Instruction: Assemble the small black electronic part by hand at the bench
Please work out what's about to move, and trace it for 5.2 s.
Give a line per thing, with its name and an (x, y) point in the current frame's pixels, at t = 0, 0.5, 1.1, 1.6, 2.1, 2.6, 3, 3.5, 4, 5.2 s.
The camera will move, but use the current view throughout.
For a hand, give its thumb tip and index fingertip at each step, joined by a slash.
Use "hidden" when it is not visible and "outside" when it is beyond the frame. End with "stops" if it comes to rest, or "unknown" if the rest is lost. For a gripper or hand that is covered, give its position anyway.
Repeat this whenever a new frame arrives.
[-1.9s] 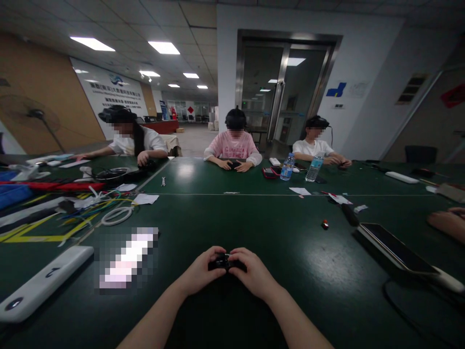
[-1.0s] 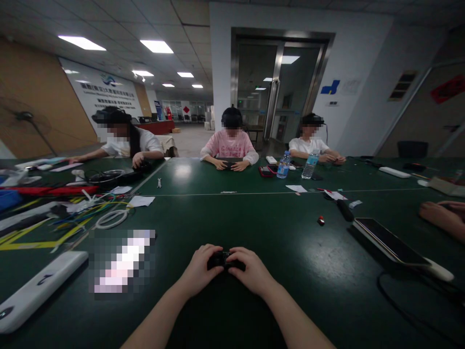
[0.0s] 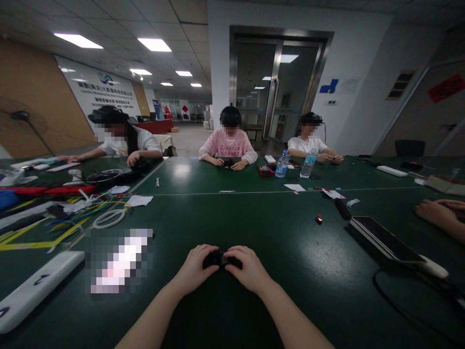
tiny metal and black component: (222, 258) (223, 258) (223, 259) (224, 257) (235, 244) (249, 237) (247, 239) (231, 253) (222, 258) (224, 259)
right hand: (228, 268)/(223, 256) (227, 268)/(222, 257) (226, 268)/(223, 258) (227, 265)/(225, 256) (237, 251)/(236, 240) (250, 241)/(249, 233) (247, 243)/(246, 236) (234, 257)/(232, 248) (226, 268)/(220, 261) (229, 268)/(224, 254)

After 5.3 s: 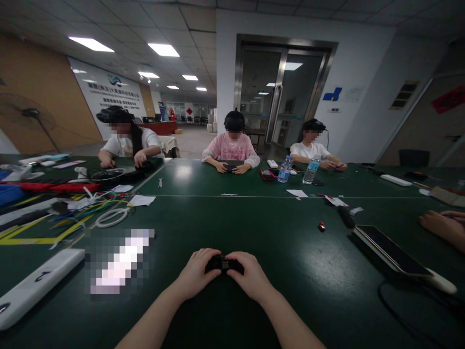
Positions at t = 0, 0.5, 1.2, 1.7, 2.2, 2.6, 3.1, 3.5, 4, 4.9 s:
tiny metal and black component: (225, 264) (225, 264) (225, 265) (225, 265) (224, 265) (225, 266) (225, 266) (228, 262) (234, 255) (241, 249)
right hand: (230, 273)/(225, 258) (231, 272)/(226, 259) (230, 273)/(226, 259) (228, 273)/(225, 261) (228, 275)/(225, 261) (228, 275)/(225, 263) (228, 274)/(225, 264) (230, 269)/(228, 260) (237, 260)/(235, 249) (244, 254)/(241, 243)

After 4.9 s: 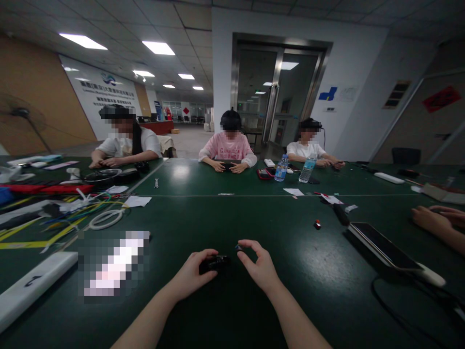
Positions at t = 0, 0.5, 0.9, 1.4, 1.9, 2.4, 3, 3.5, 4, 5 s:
tiny metal and black component: (238, 248) (240, 246) (242, 247) (242, 247) (236, 251) (226, 261) (221, 265) stops
right hand: (240, 253)/(238, 243) (242, 252)/(240, 242) (242, 251)/(241, 243) (242, 251)/(241, 244) (237, 257)/(235, 248) (228, 267)/(224, 258) (224, 273)/(219, 262) stops

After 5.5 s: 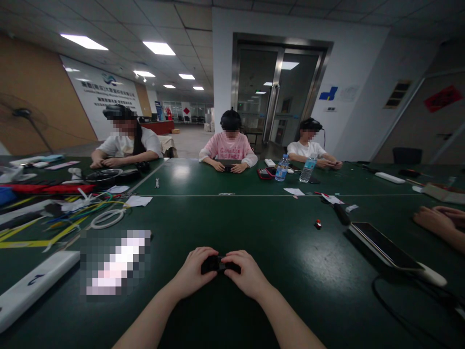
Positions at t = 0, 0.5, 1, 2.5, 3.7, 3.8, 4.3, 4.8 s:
tiny metal and black component: (222, 266) (221, 266) (222, 266) (250, 240) (224, 262) stops
right hand: (228, 273)/(221, 261) (225, 274)/(221, 262) (224, 275)/(221, 264) (250, 244)/(249, 237) (225, 269)/(222, 260) (224, 273)/(220, 263) (224, 277)/(220, 264) (227, 272)/(222, 261)

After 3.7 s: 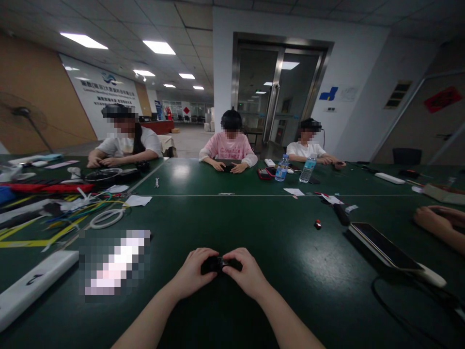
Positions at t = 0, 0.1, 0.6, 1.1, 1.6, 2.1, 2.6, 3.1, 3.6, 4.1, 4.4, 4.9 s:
tiny metal and black component: (224, 263) (221, 266) (222, 267) (223, 266) (224, 265) (224, 265) (222, 267) (221, 267) (222, 267) (222, 267) (224, 263) (238, 248)
right hand: (225, 270)/(222, 260) (223, 273)/(220, 264) (224, 277)/(220, 264) (227, 272)/(222, 261) (227, 274)/(222, 260) (227, 274)/(223, 261) (225, 276)/(220, 264) (224, 276)/(220, 263) (224, 277)/(221, 264) (224, 275)/(221, 265) (225, 269)/(224, 260) (238, 254)/(238, 244)

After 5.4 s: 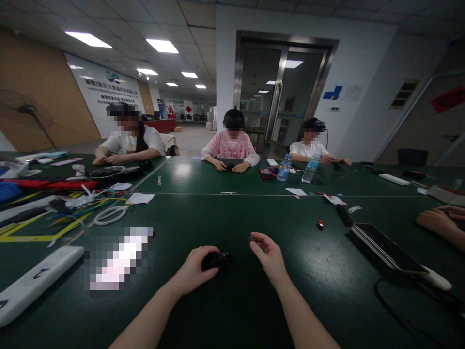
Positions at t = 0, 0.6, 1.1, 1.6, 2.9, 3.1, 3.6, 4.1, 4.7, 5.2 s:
tiny metal and black component: (251, 239) (247, 242) (227, 256) (222, 263) stops
right hand: (251, 243)/(250, 235) (247, 246)/(247, 236) (228, 262)/(226, 254) (224, 273)/(220, 256) (226, 270)/(221, 259) (225, 271)/(221, 260) (225, 272)/(221, 259) (224, 272)/(220, 259) stops

